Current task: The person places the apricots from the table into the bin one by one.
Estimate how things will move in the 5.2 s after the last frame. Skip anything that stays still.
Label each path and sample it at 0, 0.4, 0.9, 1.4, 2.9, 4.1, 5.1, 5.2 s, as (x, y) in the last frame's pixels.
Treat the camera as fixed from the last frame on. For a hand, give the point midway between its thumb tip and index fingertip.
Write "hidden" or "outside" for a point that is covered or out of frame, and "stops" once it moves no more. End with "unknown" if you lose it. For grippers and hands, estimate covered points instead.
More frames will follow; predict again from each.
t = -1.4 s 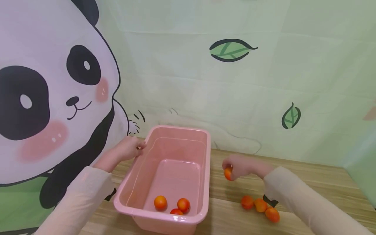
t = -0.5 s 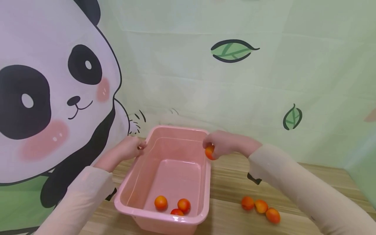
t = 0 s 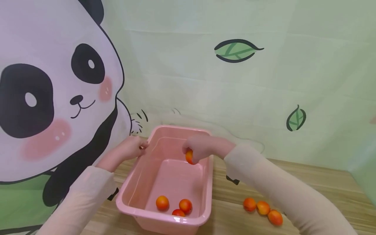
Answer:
orange-red apricot: (190, 157) (178, 158) (168, 162) (164, 169) (160, 192) stops
right hand: (190, 156) (179, 155) (167, 161) (160, 167) (169, 167) (220, 166) (239, 186) (239, 188)

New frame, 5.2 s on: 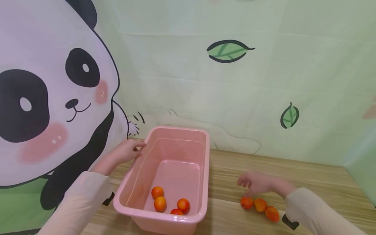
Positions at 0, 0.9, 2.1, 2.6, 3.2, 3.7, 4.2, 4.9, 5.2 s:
reddish apricot: (247, 202) (246, 201) (244, 193) (243, 185) (237, 165) (220, 152) (198, 148) (176, 150) (169, 153)
right hand: (235, 186) (238, 195) (236, 190) (235, 181) (229, 162) (214, 149) (196, 147) (172, 150) (165, 152)

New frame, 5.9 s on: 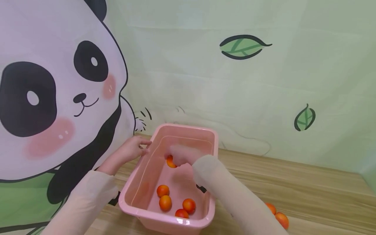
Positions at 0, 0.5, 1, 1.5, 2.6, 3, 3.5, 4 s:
reddish apricot: (172, 161) (173, 167) (175, 181) stops
right hand: (168, 159) (167, 164) (170, 165) (175, 154) (235, 173) (248, 185) (263, 198) (271, 210)

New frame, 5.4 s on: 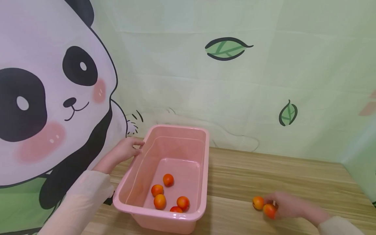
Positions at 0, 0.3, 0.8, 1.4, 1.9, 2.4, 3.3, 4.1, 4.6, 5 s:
oval orange-red apricot: (270, 210) (261, 202) (247, 181) (231, 165) (210, 156) (192, 162) (181, 176) (181, 178) (182, 190) (182, 190)
right hand: (260, 205) (252, 196) (239, 177) (226, 163) (205, 155) (189, 161) (178, 173) (176, 178) (178, 176) (186, 161)

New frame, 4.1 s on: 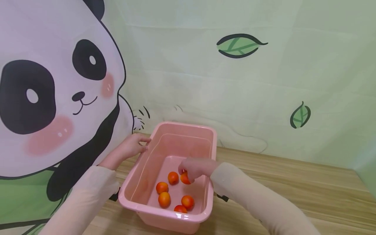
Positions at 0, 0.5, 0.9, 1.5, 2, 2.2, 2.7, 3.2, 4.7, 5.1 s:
oval orange-red apricot: (187, 178) (188, 189) stops
yellow-orange apricot: (267, 207) (267, 207) (267, 207) (267, 207) (267, 207) (267, 207) (267, 207) (267, 207) (266, 200) (262, 190)
right hand: (182, 177) (184, 175) (193, 160) (221, 158) (239, 169) (244, 176) (251, 189) (256, 197) (256, 195) (252, 184)

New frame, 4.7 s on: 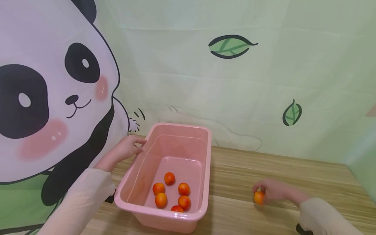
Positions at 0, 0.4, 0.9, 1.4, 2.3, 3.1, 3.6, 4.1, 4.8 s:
yellow-orange apricot: (260, 197) (256, 187) (244, 168) (231, 156) (198, 146) (175, 147) (172, 148) (173, 151) hidden
right hand: (251, 192) (247, 182) (237, 165) (224, 154) (194, 144) (172, 146) stops

